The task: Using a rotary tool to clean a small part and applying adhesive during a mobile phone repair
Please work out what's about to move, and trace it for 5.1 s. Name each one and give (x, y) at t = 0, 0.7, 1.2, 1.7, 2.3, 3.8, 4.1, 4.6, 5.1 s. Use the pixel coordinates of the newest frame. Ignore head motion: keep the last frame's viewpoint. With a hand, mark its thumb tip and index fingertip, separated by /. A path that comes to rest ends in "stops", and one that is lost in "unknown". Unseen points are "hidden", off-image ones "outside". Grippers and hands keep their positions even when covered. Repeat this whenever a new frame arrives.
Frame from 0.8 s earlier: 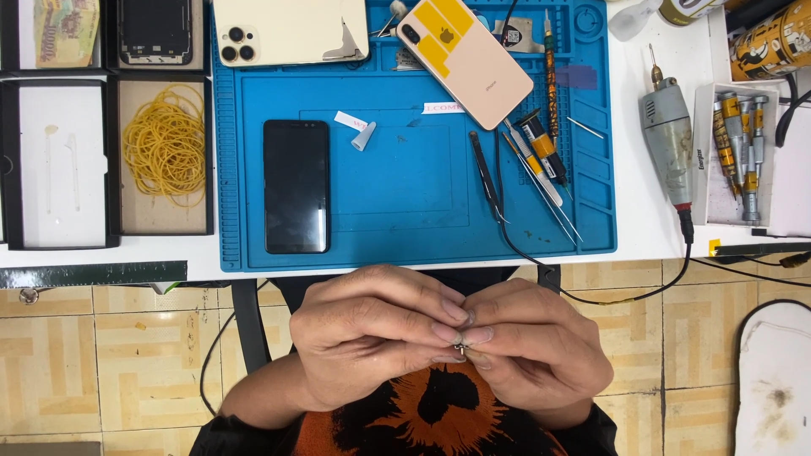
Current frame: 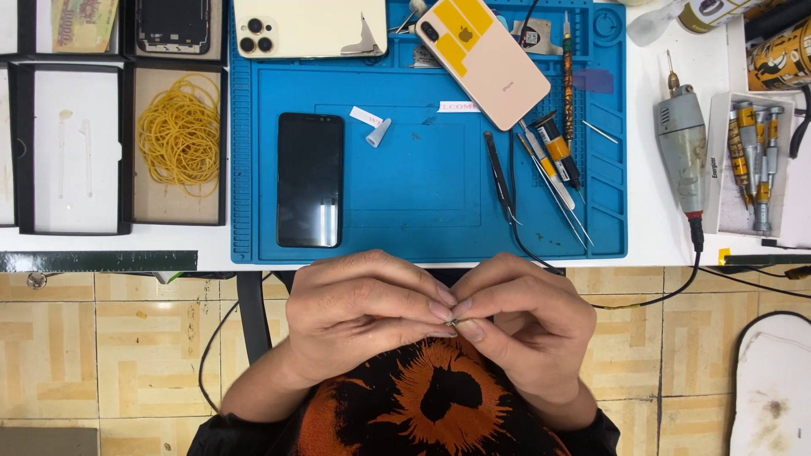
tiny metal phone part: (452, 323) (441, 204) (429, 205) hidden hidden hidden hidden hidden hidden
translucent conical glue cap: (379, 132) (379, 132) (400, 129) (465, 65) outside (636, 124) (647, 137) (642, 175) (632, 209)
small white glue bottle: (649, 27) (649, 27) (649, 27) (649, 27) (649, 27) (551, 156) (553, 163) (546, 189) (522, 239)
left hand: (447, 335)/(443, 312) (333, 213)/(319, 201) (387, 141)/(381, 101) (458, 86)/(455, 64) outside (640, 156)/(661, 115) (657, 161)/(679, 120) (645, 199)/(671, 167) (639, 242)/(674, 192)
right hand: (459, 318)/(459, 308) (459, 214)/(465, 215) (436, 204)/(442, 206) (451, 192)/(451, 185) (693, 37)/(755, 21) (588, 194)/(578, 162) (598, 211)/(588, 175) (605, 242)/(576, 210) (595, 297)/(545, 255)

